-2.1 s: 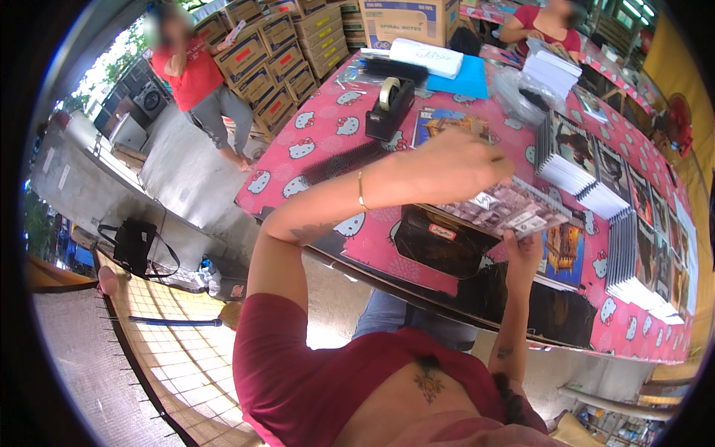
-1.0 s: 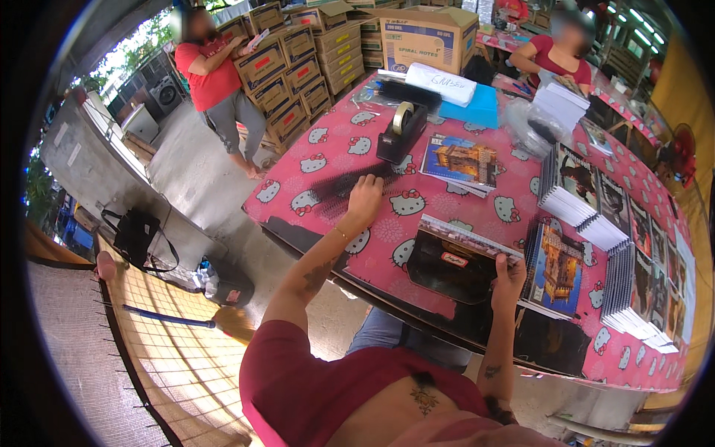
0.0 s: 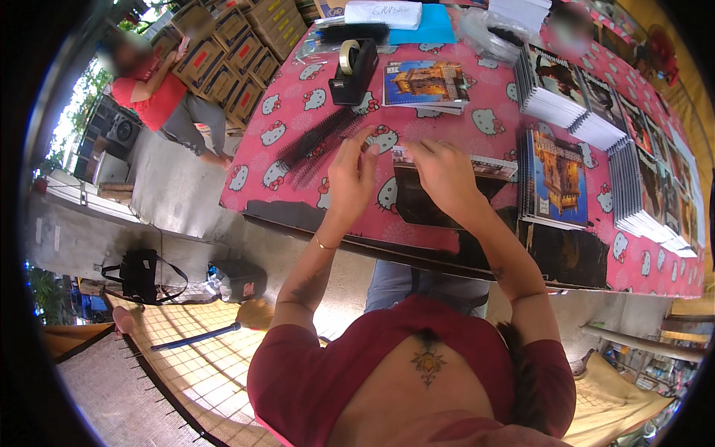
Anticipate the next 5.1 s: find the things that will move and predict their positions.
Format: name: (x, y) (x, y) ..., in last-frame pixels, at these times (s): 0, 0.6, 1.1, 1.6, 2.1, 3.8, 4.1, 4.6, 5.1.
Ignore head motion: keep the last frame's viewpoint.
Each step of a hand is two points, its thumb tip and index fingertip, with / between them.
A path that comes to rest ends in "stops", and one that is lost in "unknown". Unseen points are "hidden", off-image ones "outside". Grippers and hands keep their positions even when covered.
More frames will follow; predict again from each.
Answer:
notebook with blue castle cover: (467, 164) (469, 164) (477, 166) (441, 160) (437, 157) (465, 160) (471, 162) (476, 164) (486, 172)
black spiral binding coil: (333, 151) (335, 160) (339, 158) (355, 148) (354, 145) (403, 146) (424, 145) (430, 150) (434, 155)
left hand: (372, 147)/(371, 136) (381, 157)/(380, 153) (395, 157)/(394, 141) (401, 154)/(400, 142) (401, 153)/(400, 139) (444, 184)/(437, 134) (452, 189)/(454, 139) (470, 176)/(474, 123) (483, 184)/(484, 124)
right hand: (414, 158)/(406, 145) (423, 164)/(406, 143) (420, 163)/(409, 146) (441, 168)/(438, 155) (443, 158)/(441, 153) (465, 168)/(461, 143) (484, 174)/(487, 158) (483, 174)/(481, 163) (481, 180)/(477, 175)

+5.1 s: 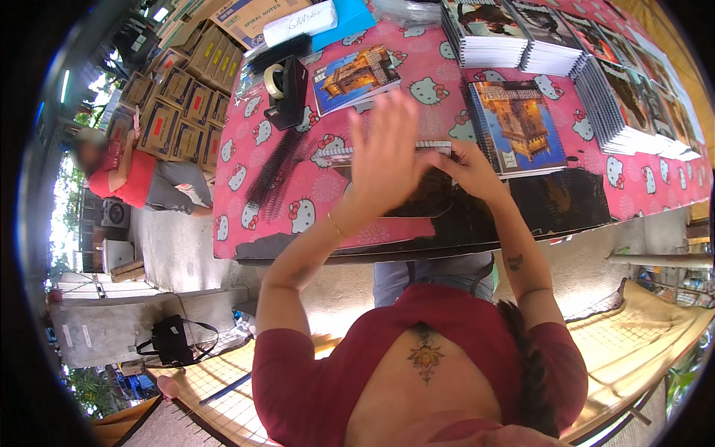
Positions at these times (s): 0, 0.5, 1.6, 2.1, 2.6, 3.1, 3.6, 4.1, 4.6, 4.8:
notebook with blue castle cover: (422, 150) (359, 156) (459, 113) (514, 124) stops
notebook with blue castle cover: (355, 78) (355, 78) (355, 78) (355, 78) (351, 73) (426, 121) (424, 139) (397, 151) (384, 153) (420, 142)
black spiral binding coil: (374, 149) (380, 153) (512, 112) (485, 128) (479, 127) (465, 130) (441, 134) stops
left hand: (433, 158)/(408, 100) (434, 150)/(429, 137) (412, 74)/(433, 39) (358, 103)/(356, 87) (342, 95)/(343, 82) (384, 98)/(399, 80) (389, 130)/(401, 108) (334, 161)/(332, 145) (305, 146)/(300, 138) (323, 161)/(321, 153)
right hand: (429, 156)/(425, 151) (447, 150)/(439, 141) (517, 134)/(505, 102) (512, 175)/(514, 146) (521, 163)/(539, 127) (459, 153)/(468, 132) (452, 158)/(460, 127) (431, 157)/(438, 129) (396, 156)/(402, 118) (348, 167)/(343, 151)

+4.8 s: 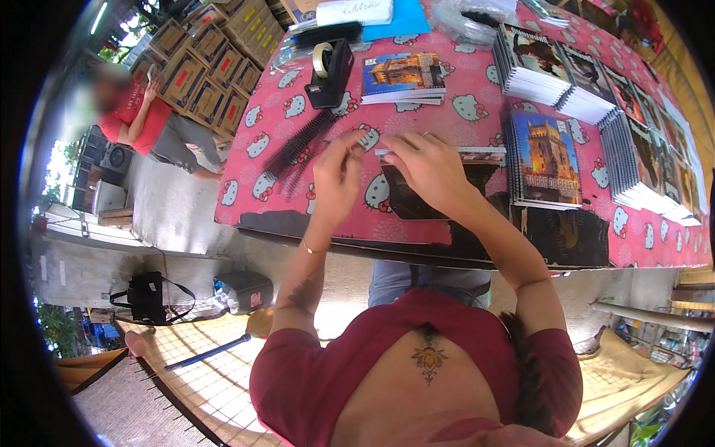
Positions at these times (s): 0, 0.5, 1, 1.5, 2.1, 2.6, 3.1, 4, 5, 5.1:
notebook with blue castle cover: (464, 154) (463, 153) (467, 153) (416, 152) (417, 154) (425, 157) (439, 149) (417, 152) (400, 157) (385, 155)
black spiral binding coil: (330, 151) (329, 166) (335, 157) (347, 153) (355, 153) (370, 156) (392, 141) (403, 147) stops
left hand: (364, 149)/(364, 141) (367, 162)/(366, 157) (377, 159)/(374, 142) (392, 158)/(384, 142) (404, 151)/(387, 120) (420, 197)/(396, 153) (432, 179)/(421, 127) (443, 203)/(442, 156) (463, 199)/(460, 151) (460, 177)/(457, 137)
right hand: (388, 160)/(388, 144) (389, 152)/(392, 146) (394, 155)/(398, 145) (426, 154)/(424, 143) (427, 153)/(431, 147) (441, 154)/(435, 142) (446, 152)/(437, 135) (450, 156)/(465, 133) (445, 168)/(440, 158) (443, 167)/(439, 156)

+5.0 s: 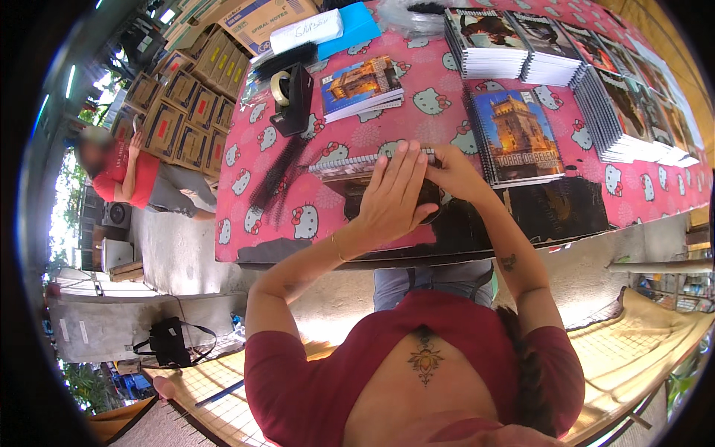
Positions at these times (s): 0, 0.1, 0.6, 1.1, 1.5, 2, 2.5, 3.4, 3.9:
notebook with blue castle cover: (369, 167) (353, 169) (343, 170) (497, 102) (514, 131) stops
notebook with blue castle cover: (361, 86) (361, 86) (361, 86) (361, 86) (361, 86) (356, 84) (416, 133) (397, 161) (398, 159)
black spiral binding coil: (366, 160) (366, 161) (370, 161) (519, 147) (480, 135) (485, 136) stops
left hand: (434, 195)/(420, 149) (426, 174)/(413, 135) (415, 162)/(412, 150) (396, 114)/(397, 78) (358, 102)/(358, 86) (346, 102)/(348, 92) (379, 113)/(388, 97) (292, 168)/(284, 160) (289, 155)/(281, 155)
right hand: (414, 167)/(409, 159) (410, 167)/(405, 157) (433, 153)/(434, 147) (455, 175)/(492, 114) (541, 129)/(550, 114) (542, 129)/(557, 109) (448, 155)/(454, 139) (427, 165)/(432, 146) (428, 160)/(434, 138)

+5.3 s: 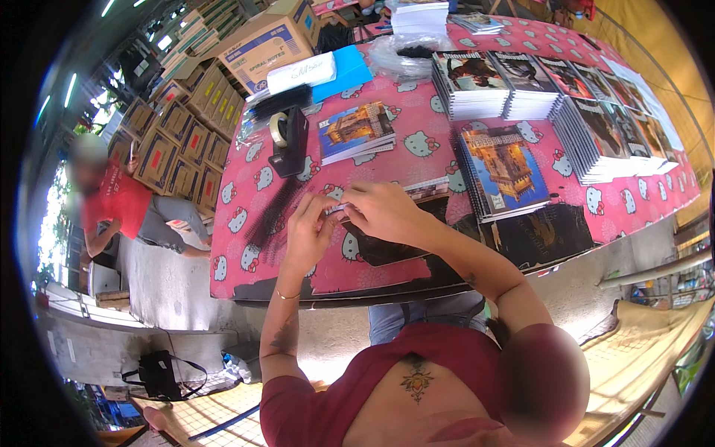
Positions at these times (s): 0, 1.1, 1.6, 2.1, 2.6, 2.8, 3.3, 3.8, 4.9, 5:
notebook with blue castle cover: (411, 191) (430, 187) (387, 204) (390, 204) (401, 196) (394, 202) (410, 203) (353, 208) stops
black spiral binding coil: (307, 218) (326, 212) (350, 202) (364, 201) (373, 196) (378, 199) (370, 206) (369, 202) (360, 208) (360, 208)
left hand: (340, 215)/(335, 200) (365, 201)/(319, 171) (382, 224)/(350, 187) (405, 240)/(379, 199) (395, 220)/(384, 186) (411, 233)/(391, 194) (416, 230)/(399, 182) (423, 214)/(405, 167) (417, 208)/(415, 197) (417, 209)/(416, 198)
right hand: (347, 211)/(351, 205) (371, 209)/(371, 205) (394, 202)/(384, 190) (398, 202)/(387, 178) (422, 204)/(419, 180) (416, 203)/(414, 192) (416, 208)/(408, 197) (410, 210)/(404, 203) (432, 195)/(435, 192) (432, 194)/(436, 191)

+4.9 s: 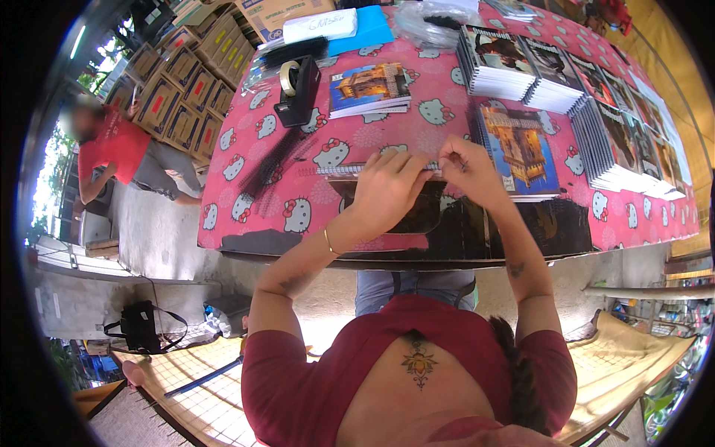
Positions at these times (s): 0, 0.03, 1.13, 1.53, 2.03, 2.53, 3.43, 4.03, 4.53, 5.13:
notebook with blue castle cover: (369, 88) (369, 88) (369, 88) (371, 89) (375, 84) (453, 163) (401, 173) (399, 168) (424, 164) (424, 163)
black spiral binding coil: (363, 168) (363, 167) (486, 154) (487, 152) stops
black spiral binding coil: hidden hidden hidden hidden hidden hidden hidden (276, 186) (304, 192) (301, 193)
left hand: (423, 176)/(424, 163) (423, 177)/(424, 164) (364, 109)/(363, 97) (360, 114)/(363, 102) (349, 81)/(351, 72) (396, 155)/(408, 134) (299, 159)/(293, 154) (307, 147)/(301, 136) (331, 181)/(329, 168) (328, 179)/(325, 181)
right hand: (441, 164)/(444, 162) (441, 163)/(445, 161) (499, 200)/(509, 170) (497, 193)/(507, 165) (446, 180)/(457, 144) (448, 185)/(455, 169) (432, 181)/(441, 158) (426, 175)/(445, 139) (351, 173)/(350, 166) (344, 174)/(345, 166)

